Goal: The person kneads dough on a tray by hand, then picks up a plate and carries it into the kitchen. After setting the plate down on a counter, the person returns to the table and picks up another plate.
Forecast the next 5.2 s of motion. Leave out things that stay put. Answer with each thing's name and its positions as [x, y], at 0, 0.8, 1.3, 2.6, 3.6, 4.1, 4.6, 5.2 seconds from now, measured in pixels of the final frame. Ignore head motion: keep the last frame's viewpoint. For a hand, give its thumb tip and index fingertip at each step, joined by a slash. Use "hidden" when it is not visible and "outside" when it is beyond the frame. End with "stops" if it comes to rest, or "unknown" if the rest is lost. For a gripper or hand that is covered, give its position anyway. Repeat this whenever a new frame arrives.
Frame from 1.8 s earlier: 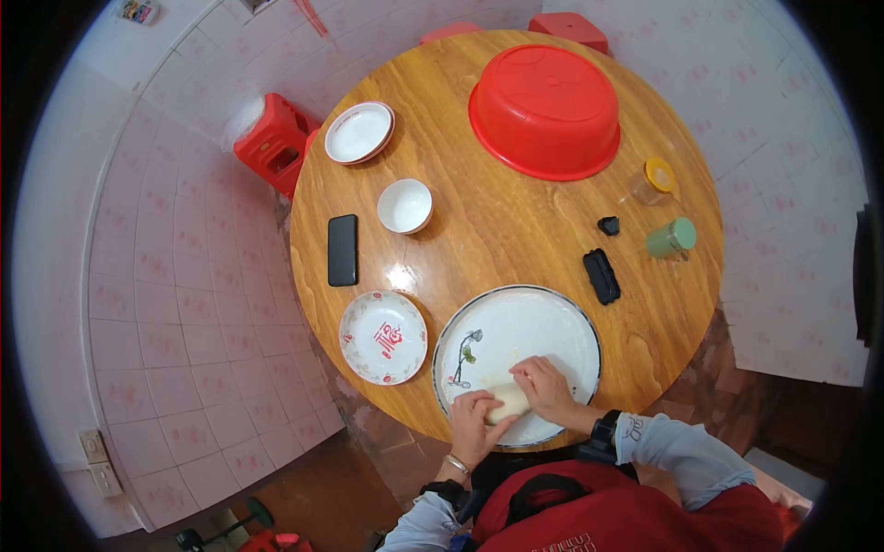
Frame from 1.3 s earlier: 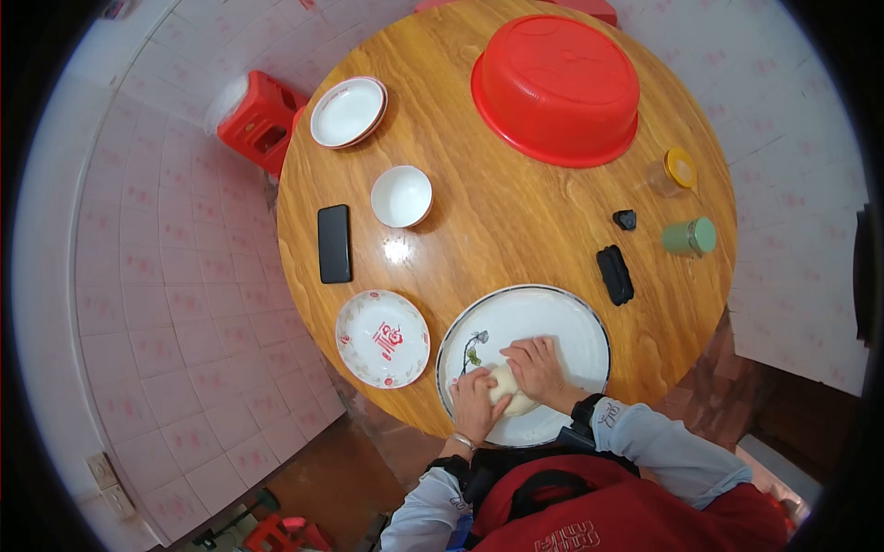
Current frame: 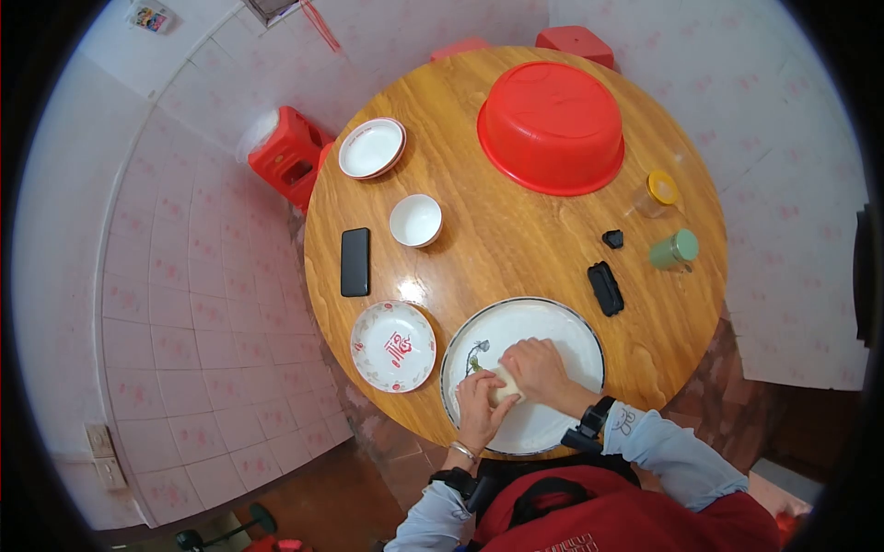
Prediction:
lump of pale dough: [511, 382] [514, 354] [519, 383] [525, 394] [517, 375] [531, 407] [527, 382] [525, 382]
left hand: [515, 400]/[500, 381] [498, 348]/[484, 331] [521, 408]/[503, 376] [530, 417]/[515, 381] [501, 357]/[490, 343] [527, 432]/[511, 403] [519, 400]/[498, 368] [519, 405]/[514, 374]
right hand: [507, 359]/[513, 358] [488, 313]/[493, 314] [504, 366]/[505, 362] [513, 366]/[515, 366] [494, 330]/[498, 329] [521, 415]/[511, 405] [504, 367]/[498, 356] [538, 361]/[534, 361]

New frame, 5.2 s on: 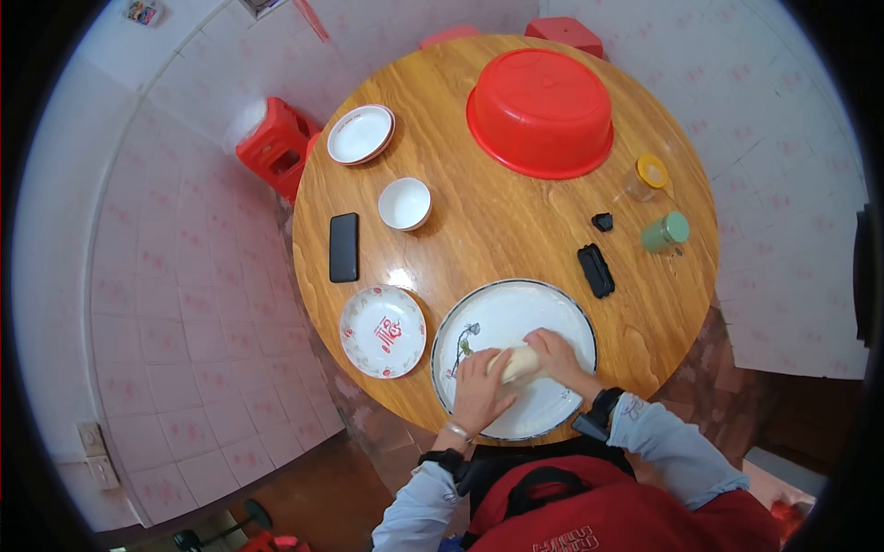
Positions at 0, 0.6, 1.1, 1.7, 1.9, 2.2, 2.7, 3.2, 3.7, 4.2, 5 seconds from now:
lump of pale dough: [518, 364] [509, 380] [504, 357] [514, 396] [513, 390] [512, 375] [513, 374] [512, 410] [514, 392] [499, 382] [496, 372]
left hand: [513, 387]/[507, 355] [508, 395]/[494, 363] [498, 337]/[488, 319] [508, 418]/[491, 394] [505, 416]/[492, 390] [498, 386]/[483, 362] [499, 380]/[485, 360] [521, 422]/[510, 407] [510, 381]/[502, 371] [465, 360]/[472, 357] [391, 365]/[390, 360]
right hand: [530, 343]/[526, 344] [497, 366]/[498, 356] [492, 305]/[496, 307] [499, 400]/[494, 391] [496, 396]/[488, 383] [487, 360]/[481, 346] [508, 317]/[505, 326] [521, 397]/[518, 385] [511, 356]/[511, 354] [485, 341]/[494, 341] [557, 368]/[554, 361]

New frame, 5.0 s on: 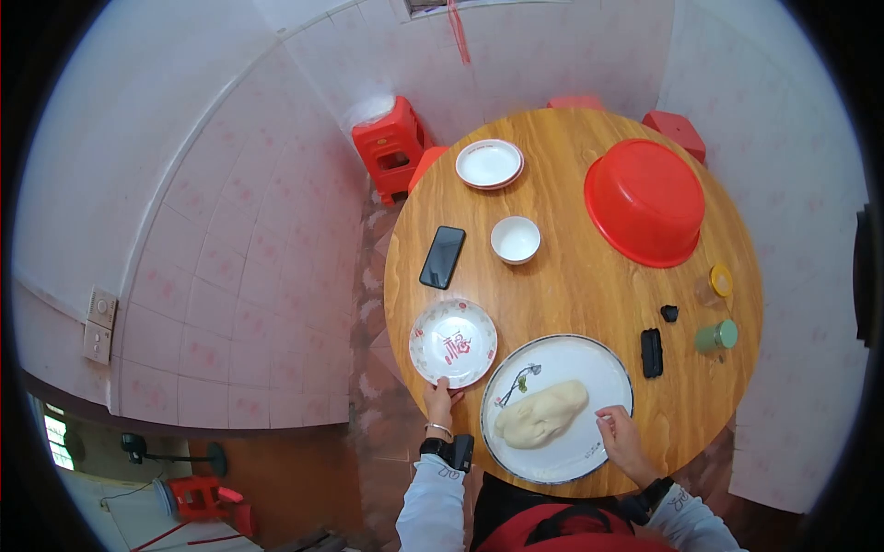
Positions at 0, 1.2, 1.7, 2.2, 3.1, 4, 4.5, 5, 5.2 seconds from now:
white plate with red character: [453, 344] [293, 525] [240, 514] [202, 497] [141, 426] [112, 364] [101, 350] [85, 344] [85, 342]
left hand: [444, 376]/[444, 372] [316, 543]/[313, 536] [260, 531]/[261, 527] [217, 512]/[221, 510] [150, 441]/[153, 440] [118, 378]/[120, 375] [105, 361]/[106, 359] [89, 353]/[85, 352] [89, 352]/[85, 350]
right hand: [600, 422]/[600, 415] [340, 511]/[339, 505] [205, 493]/[203, 490] unknown

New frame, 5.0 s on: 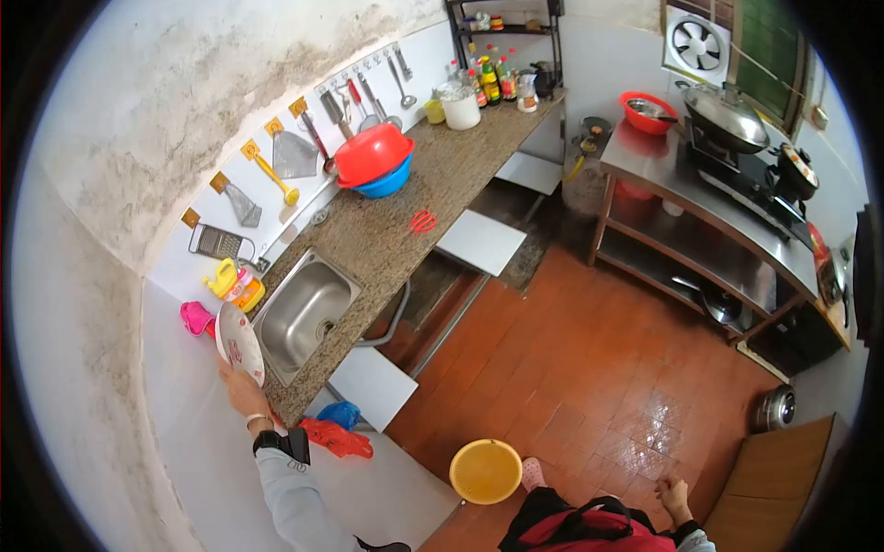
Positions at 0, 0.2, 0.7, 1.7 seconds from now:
white plate with red character: [239, 345] [234, 335] [298, 322] [741, 467]
left hand: [236, 374]/[214, 357] [232, 364]/[213, 345] [288, 357]/[264, 331] [729, 473]/[731, 463]
right hand: [660, 483]/[659, 483] [656, 485]/[655, 486] [655, 499]/[655, 500] outside

